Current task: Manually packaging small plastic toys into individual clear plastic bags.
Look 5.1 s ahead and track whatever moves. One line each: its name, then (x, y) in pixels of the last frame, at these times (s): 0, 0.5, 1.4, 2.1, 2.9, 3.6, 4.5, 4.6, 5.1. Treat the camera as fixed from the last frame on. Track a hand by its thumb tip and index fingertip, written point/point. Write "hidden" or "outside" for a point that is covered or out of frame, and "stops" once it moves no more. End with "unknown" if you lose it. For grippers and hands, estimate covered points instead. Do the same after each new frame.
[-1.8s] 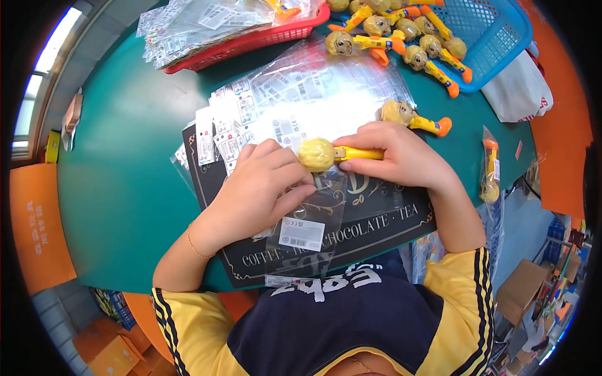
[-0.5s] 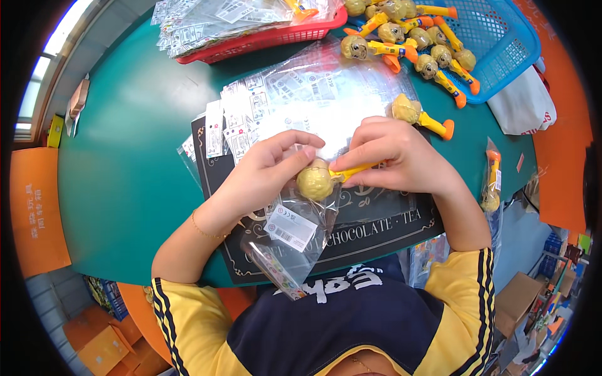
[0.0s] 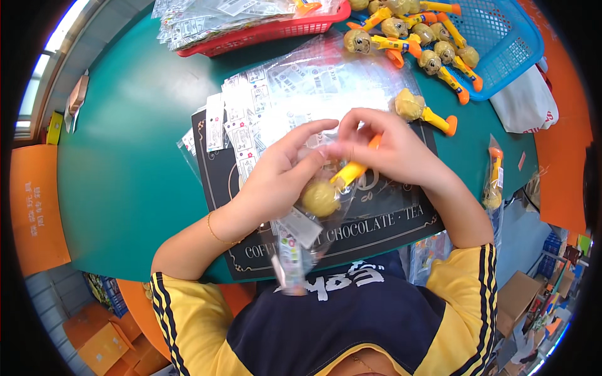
yellow toy figure with orange feet: (344, 177) (332, 173) (323, 175) (306, 194) (342, 178) (325, 187) (336, 201) (335, 201) (331, 211)
clear plastic bag with label: (306, 224) (316, 203) (314, 192) (306, 196) (336, 184) (320, 194) (327, 202) (326, 203) (324, 207)
left hand: (330, 158)/(340, 134) (311, 132)/(311, 103) (294, 127)/(299, 104) (286, 119)/(292, 97) (307, 137)/(313, 146) (306, 138)/(308, 137) (314, 134)/(331, 137) (312, 135)/(330, 138) (323, 151)/(338, 148)
right hand: (334, 165)/(337, 160) (351, 125)/(344, 104) (343, 169)/(333, 133) (341, 172)/(323, 155) (357, 130)/(346, 129) (346, 140)/(344, 137) (344, 158)/(347, 152) (346, 160)/(347, 151) (373, 150)/(360, 151)

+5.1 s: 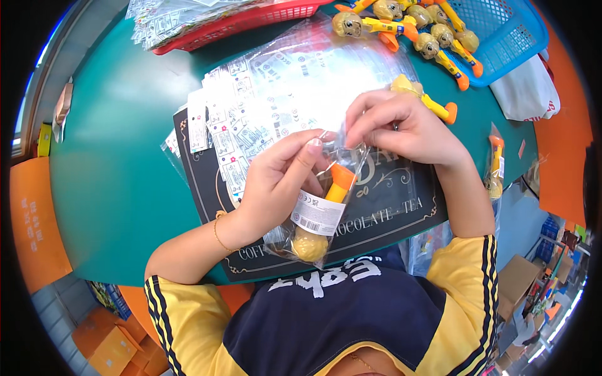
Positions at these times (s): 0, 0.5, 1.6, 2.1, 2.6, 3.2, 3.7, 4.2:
yellow toy figure with orange feet: (325, 211) (316, 229) (310, 220) (312, 219) (315, 219) (335, 195) stops
clear plastic bag with label: (317, 207) (313, 219) (310, 211) (310, 212) (313, 213) (326, 198) stops
left hand: (313, 147)/(330, 141) (321, 154)/(333, 168) (311, 144)/(327, 141) (315, 145)/(326, 129) (318, 148)/(331, 135) (291, 130)/(309, 118) (282, 118)/(304, 111) (278, 119)/(300, 111)
right hand: (368, 143)/(354, 145) (366, 204)/(342, 189) (358, 138)/(350, 128) (334, 140)/(329, 124) (345, 132)/(344, 122) (459, 230)/(460, 225) (407, 236)/(407, 235) (403, 161)/(401, 161)

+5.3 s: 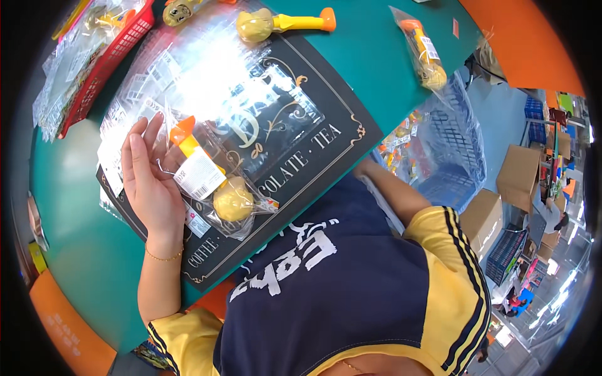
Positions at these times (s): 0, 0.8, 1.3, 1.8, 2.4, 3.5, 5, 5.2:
yellow toy figure with orange feet: (207, 170) (226, 164) (226, 155) (220, 153) (216, 155) (210, 156) (205, 164) (204, 164)
clear plastic bag with label: (207, 179) (219, 171) (222, 162) (215, 164) (212, 161) (206, 162) (202, 165) (202, 166)
left hand: (132, 142)/(146, 119) (145, 130)/(163, 108) (145, 132)/(160, 109) (170, 131)/(176, 130) (167, 138)/(170, 137) (162, 136)/(169, 135) (159, 132)/(171, 117) (159, 133)/(170, 122)
right hand: (348, 174)/(346, 161) (289, 99)/(293, 108) (193, 119)/(195, 110) (195, 106)/(197, 104) (205, 88)/(203, 96) (200, 94)/(202, 92) (207, 96)/(199, 98) (211, 93)/(199, 98)

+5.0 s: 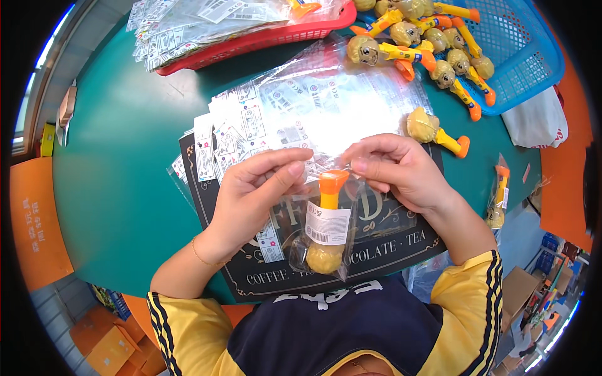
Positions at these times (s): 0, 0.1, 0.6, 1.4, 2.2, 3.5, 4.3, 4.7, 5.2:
yellow toy figure with orange feet: (328, 222) (327, 222) (322, 214) (316, 208) (334, 187) (324, 199) (394, 174) (402, 142) (442, 197)
clear plastic bag with label: (325, 222) (324, 222) (321, 215) (315, 209) (334, 191) (323, 201) (396, 178) (399, 149) (442, 191)
left hand: (295, 167)/(307, 157) (289, 164)/(303, 159) (281, 160)/(278, 167) (278, 160)/(274, 166) (294, 172)/(301, 163) (287, 175)/(308, 162) (317, 195)/(326, 175) (327, 211)/(336, 185) (329, 210)/(336, 185)
right hand: (356, 166)/(345, 160) (361, 167)/(348, 163) (369, 171)/(359, 182) (378, 173)/(361, 182) (358, 153)/(351, 165) (361, 175)/(355, 173) (413, 155)/(408, 143) (384, 165)/(399, 117) (444, 220)/(443, 207)

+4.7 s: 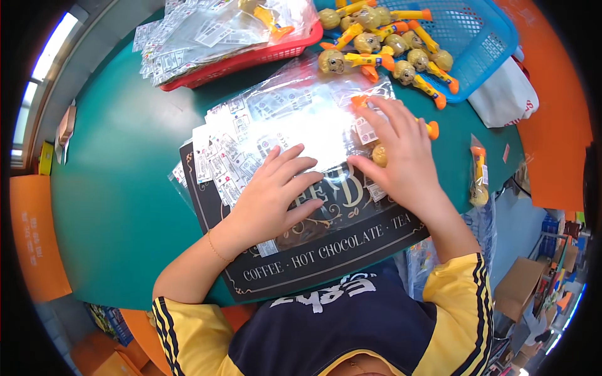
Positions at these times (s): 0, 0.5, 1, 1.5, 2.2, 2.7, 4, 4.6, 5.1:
yellow toy figure with orange feet: (374, 134) (422, 182) (449, 184) (472, 185) stops
clear plastic bag with label: (373, 141) (420, 176) (449, 179) (473, 183) stops
yellow toy figure with orange feet: (412, 123) (412, 123) (412, 123) (414, 147) (404, 197) (353, 265) (285, 309) (264, 288) (414, 101)
clear plastic bag with label: (329, 209) (329, 209) (329, 208) (328, 205) (323, 229) (241, 229) (232, 227) hidden hidden
black coffee bar placemat: (306, 203) (306, 203) (306, 203) (306, 203) (306, 203) (306, 203) (286, 225) (303, 199) (308, 210)
left hand: (315, 203)/(320, 178) (317, 202)/(321, 178) (317, 201)/(316, 179) (329, 231)/(330, 223) (329, 233)/(328, 181) (216, 188)/(225, 180) (207, 214)/(171, 185) (180, 176)/(171, 157) (307, 173)/(305, 160)
right hand: (361, 157)/(367, 111) (427, 203)/(423, 189) (436, 150)/(441, 128) (406, 158)/(406, 142) (390, 202)/(397, 187) (347, 256)/(342, 241) (288, 288)/(285, 275) (275, 281)/(243, 274) (389, 98)/(382, 87)

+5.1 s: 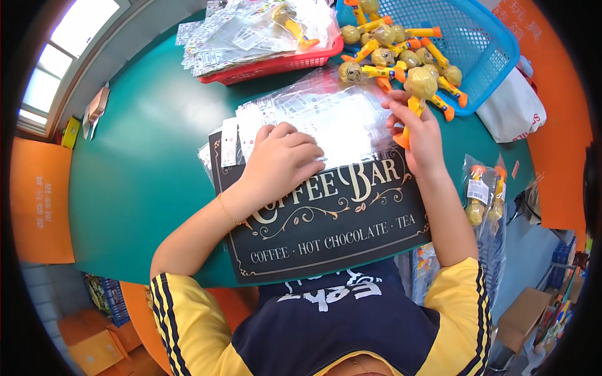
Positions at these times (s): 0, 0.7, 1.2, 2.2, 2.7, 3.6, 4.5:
yellow toy figure with orange feet: (415, 103) (360, 135) (357, 136) (343, 168) (333, 173) (342, 175) (351, 190)
clear plastic bag with label: (315, 136) (300, 213) (304, 214) (301, 205) (302, 198) (297, 208) (308, 235)
left hand: (320, 167)/(319, 155) (326, 168)/(332, 145) (317, 172)/(316, 167) (322, 167)/(317, 144) (320, 157)/(322, 145) (315, 146)/(313, 138) (326, 191)/(347, 183)
right hand: (395, 104)/(391, 95) (344, 143)/(336, 138) (345, 145)/(339, 140) (354, 173)/(340, 162) (352, 165)/(333, 150) (333, 187)/(363, 158) (351, 213)/(376, 165)

